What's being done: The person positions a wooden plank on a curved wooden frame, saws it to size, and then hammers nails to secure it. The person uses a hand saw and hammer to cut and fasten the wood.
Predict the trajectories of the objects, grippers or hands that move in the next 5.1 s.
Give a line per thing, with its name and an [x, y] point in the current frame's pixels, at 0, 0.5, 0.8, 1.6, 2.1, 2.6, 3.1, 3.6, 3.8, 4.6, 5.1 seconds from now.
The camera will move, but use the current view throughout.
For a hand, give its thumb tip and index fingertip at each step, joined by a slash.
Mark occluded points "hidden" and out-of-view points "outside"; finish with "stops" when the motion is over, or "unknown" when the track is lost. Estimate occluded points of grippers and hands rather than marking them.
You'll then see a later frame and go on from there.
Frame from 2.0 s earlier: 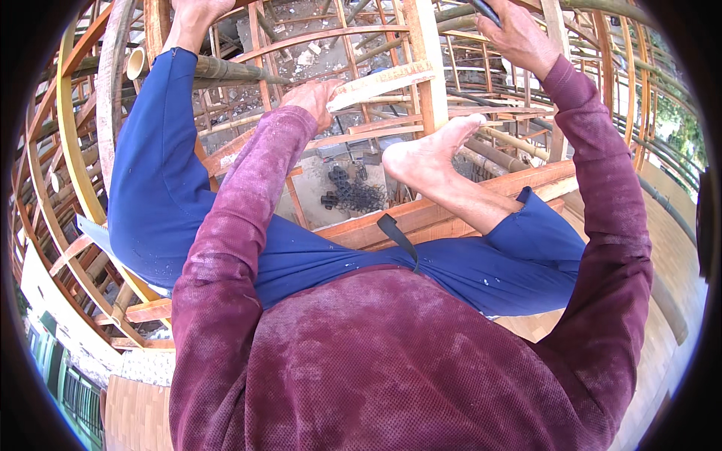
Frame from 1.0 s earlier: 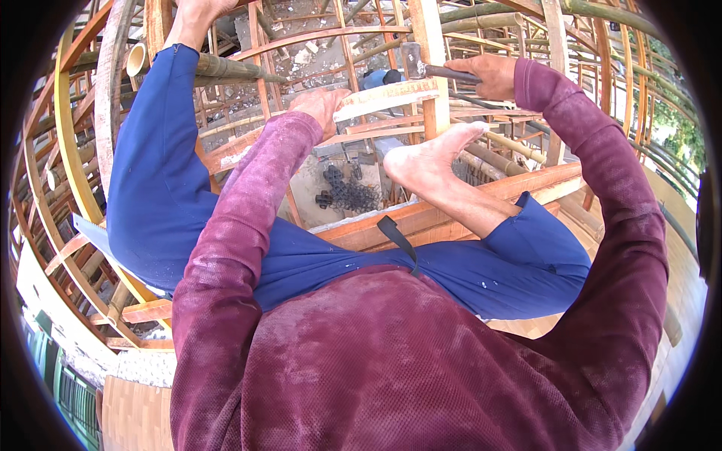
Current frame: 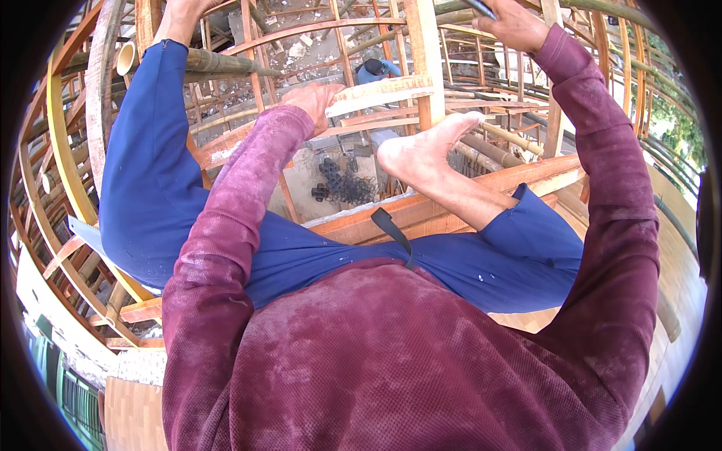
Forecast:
metal-handled hatchet hammer: [478, 6] [460, 22] [449, 32] [443, 62] [440, 43] [295, 62] [244, 53] [258, 48] [247, 124] [330, 46] [408, 32]
short white-stained wooden plank: [316, 110] [312, 114] [314, 114] [305, 120] [308, 119] [310, 119] [313, 121] [302, 125] [280, 136] [390, 89] [410, 82]
left hand: [319, 115]/[342, 93] [316, 118]/[338, 92] [313, 120]/[339, 90] [320, 128]/[336, 96] [324, 128]/[333, 100] [332, 122]/[324, 104] [324, 127]/[328, 103] [338, 122]/[332, 108] [341, 110]/[332, 104] [331, 58]/[322, 57] outside
right hand: [478, 18]/outside outside [484, 59]/[455, 23] [492, 81]/[451, 50] [471, 78]/[449, 40] [327, 71]/[308, 50] [274, 101]/[254, 84] [268, 93]/[246, 60] [267, 123]/[242, 98] [334, 63]/[317, 42] [345, 27]/[332, 10]

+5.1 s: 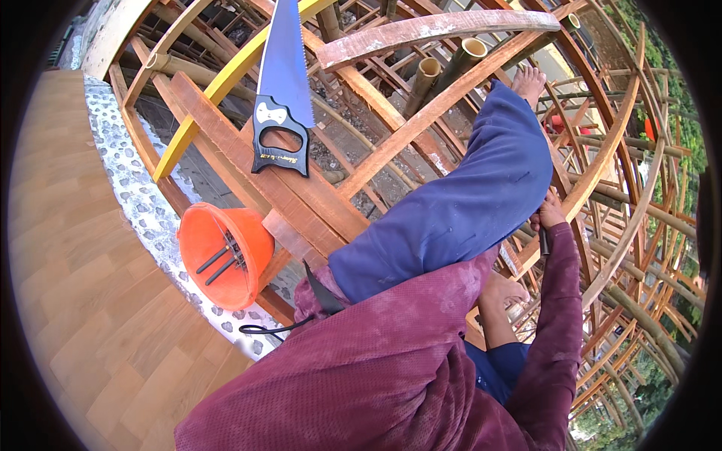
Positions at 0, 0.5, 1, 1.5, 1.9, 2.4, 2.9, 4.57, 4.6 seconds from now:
metal-handled hatchet hammer: [543, 235] [528, 234] [524, 239] [521, 209] [517, 260] [520, 260] [516, 241] [561, 301] [565, 300]
short white-stained wooden plank: [504, 255] [505, 258] [505, 254] [499, 260] [473, 221] [495, 252] hidden [455, 213] [458, 207]
left hand: [535, 127]/[534, 120] [544, 96]/[544, 87] [537, 81]/[536, 71] [535, 141]/[538, 132] [472, 229]/[477, 224] [487, 233]/[487, 230] [493, 232]/[492, 227] [464, 228]/[467, 219] [463, 223]/[468, 214]
right hand: [529, 200]/[529, 184] [514, 194]/[519, 176] [496, 216]/[489, 200] [516, 220]/[514, 189] [522, 287]/[521, 260] [525, 288]/[525, 262] [505, 198]/[502, 193] [552, 331]/[553, 329] [555, 332]/[557, 330]

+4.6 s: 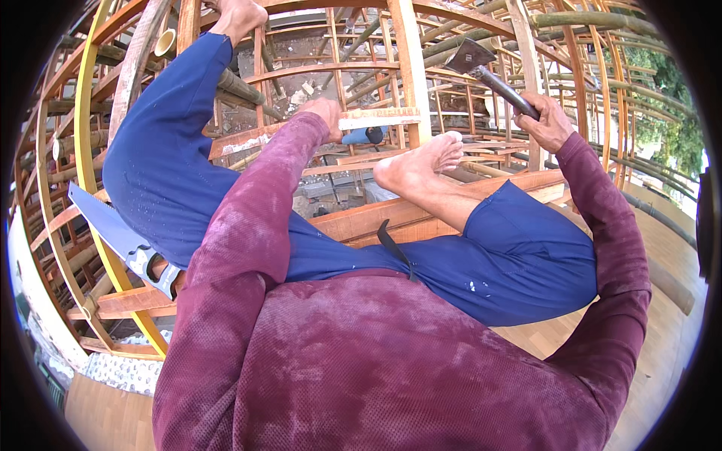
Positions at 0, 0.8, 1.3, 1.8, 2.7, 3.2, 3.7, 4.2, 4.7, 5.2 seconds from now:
metal-handled hatchet hammer: [494, 82] [431, 126] [442, 135] [425, 139] [432, 100] [263, 139] [250, 151] [409, 47] [383, 87] [373, 77]
short white-stained wooden plank: [316, 126] [312, 137] [312, 136] [307, 139] [309, 138] [292, 140] [274, 144] [314, 137] stops
left hand: [334, 131]/[332, 118] [323, 144]/[322, 131] [326, 144]/[327, 131] [327, 145]/[322, 134] [335, 148]/[328, 129] [344, 141]/[339, 135] [349, 139]/[343, 133] [338, 143]/[330, 134] [338, 143]/[331, 133] [344, 142]/[334, 130]
right hand: [520, 120]/[520, 115] [451, 144]/[449, 141] [454, 146]/[450, 145] [453, 147]/[449, 142] [445, 127]/[445, 123] [296, 132]/[300, 119] [274, 139]/[285, 127] [429, 82]/[436, 71] [404, 101]/[393, 86] [386, 89]/[388, 90]

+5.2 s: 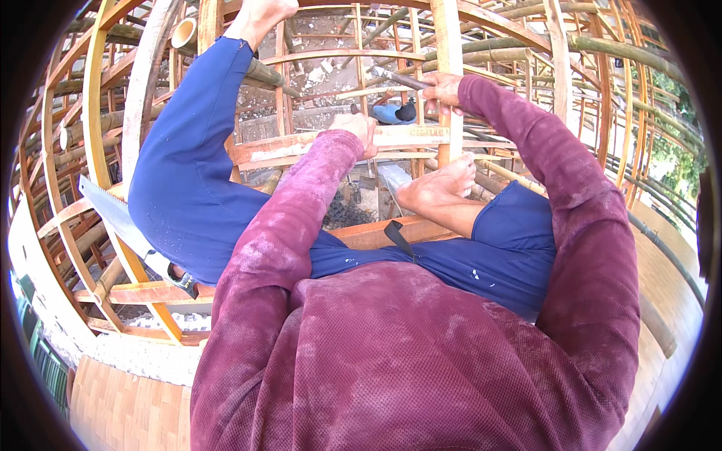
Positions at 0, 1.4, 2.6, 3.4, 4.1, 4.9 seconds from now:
metal-handled hatchet hammer: [406, 80] [385, 103] [359, 104] [358, 100] [378, 83] [366, 77]
small metal nails: hidden hidden hidden [310, 100] [358, 115] [346, 111]
left hand: [372, 146]/[362, 132] [244, 353]/[242, 354] outside [311, 94]/[312, 109] [352, 115]/[355, 123] [347, 101]/[353, 118]
right hand: [419, 95]/[420, 94] [397, 133]/[398, 120] [371, 141]/[373, 127] [353, 114]/[368, 117] [372, 111]/[375, 107] [365, 101]/[368, 95]

